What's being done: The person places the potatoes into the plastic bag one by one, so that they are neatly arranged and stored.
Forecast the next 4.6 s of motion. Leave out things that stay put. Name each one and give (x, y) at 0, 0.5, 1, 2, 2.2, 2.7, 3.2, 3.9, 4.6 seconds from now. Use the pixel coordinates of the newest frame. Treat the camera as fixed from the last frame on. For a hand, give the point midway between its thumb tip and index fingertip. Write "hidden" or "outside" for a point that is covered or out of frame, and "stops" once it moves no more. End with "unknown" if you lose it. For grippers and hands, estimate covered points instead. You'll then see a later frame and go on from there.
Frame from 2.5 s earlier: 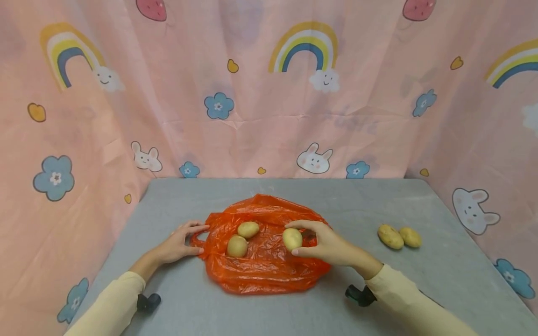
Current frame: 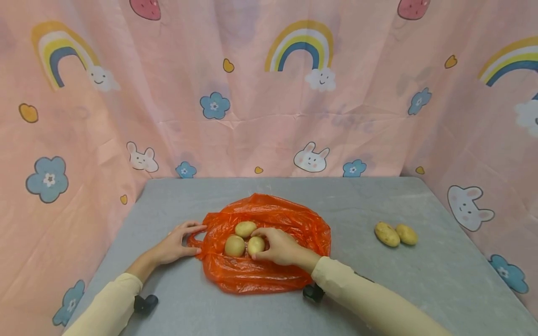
right hand: (259, 245) (261, 244) (264, 243) (282, 234) (287, 232) (304, 226) (332, 220) (358, 218) (382, 215)

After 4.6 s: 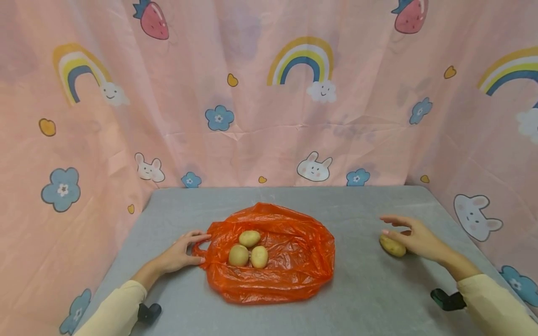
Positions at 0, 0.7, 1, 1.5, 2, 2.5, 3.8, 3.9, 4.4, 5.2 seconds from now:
long speckled yellow potato: (392, 245) (392, 245) (392, 245) (391, 243) (392, 243) (393, 243) (391, 230) (389, 229) (382, 223) (365, 225)
right hand: (386, 223) (396, 233) (393, 239) (394, 240) (394, 243) (393, 243) (393, 228) (391, 226) (384, 221) (367, 224)

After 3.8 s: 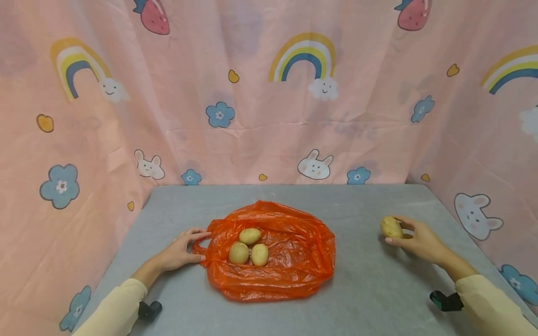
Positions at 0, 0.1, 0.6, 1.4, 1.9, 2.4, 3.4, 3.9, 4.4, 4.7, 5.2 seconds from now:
long speckled yellow potato: (392, 229) (390, 227) (383, 222) (367, 224) (356, 225) (346, 227) (321, 226) (306, 225) (291, 219) (280, 220) (269, 224)
right hand: (393, 227) (391, 225) (384, 220) (368, 222) (357, 224) (346, 225) (322, 226) (307, 224) (294, 219) (283, 220) (271, 224)

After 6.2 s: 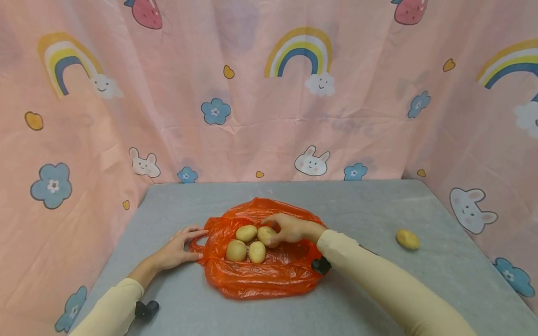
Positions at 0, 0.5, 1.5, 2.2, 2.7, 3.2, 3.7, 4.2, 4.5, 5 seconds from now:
right hand: (270, 232) (273, 230) (287, 224) (305, 219) (320, 211) (338, 207) (356, 210) (370, 213) (380, 213) (398, 216)

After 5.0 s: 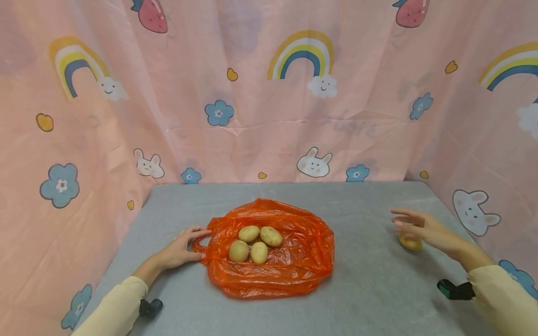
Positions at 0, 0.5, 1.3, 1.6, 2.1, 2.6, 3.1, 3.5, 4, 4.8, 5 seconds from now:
smooth oval yellow potato: (410, 242) (410, 242) (410, 242) (410, 241) (409, 240) (405, 237) (395, 232) (389, 230) (381, 233) (366, 234) (364, 233)
right hand: (400, 217) (413, 219) (412, 234) (412, 236) (413, 238) (408, 234) (398, 229) (392, 228) (385, 230) (371, 232) (369, 232)

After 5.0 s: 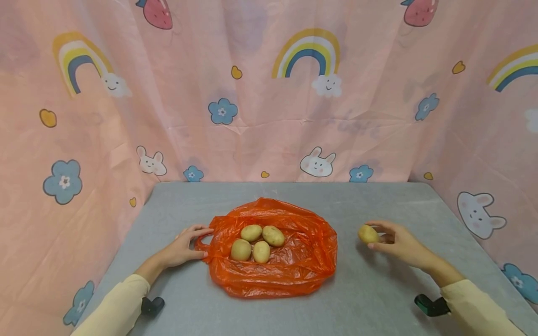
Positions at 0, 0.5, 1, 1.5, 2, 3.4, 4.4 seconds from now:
smooth oval yellow potato: (368, 234) (361, 234) (352, 234) (344, 234) (334, 237) (299, 249) (285, 254)
right hand: (372, 233) (365, 232) (356, 233) (347, 233) (338, 235) (303, 247) (290, 252)

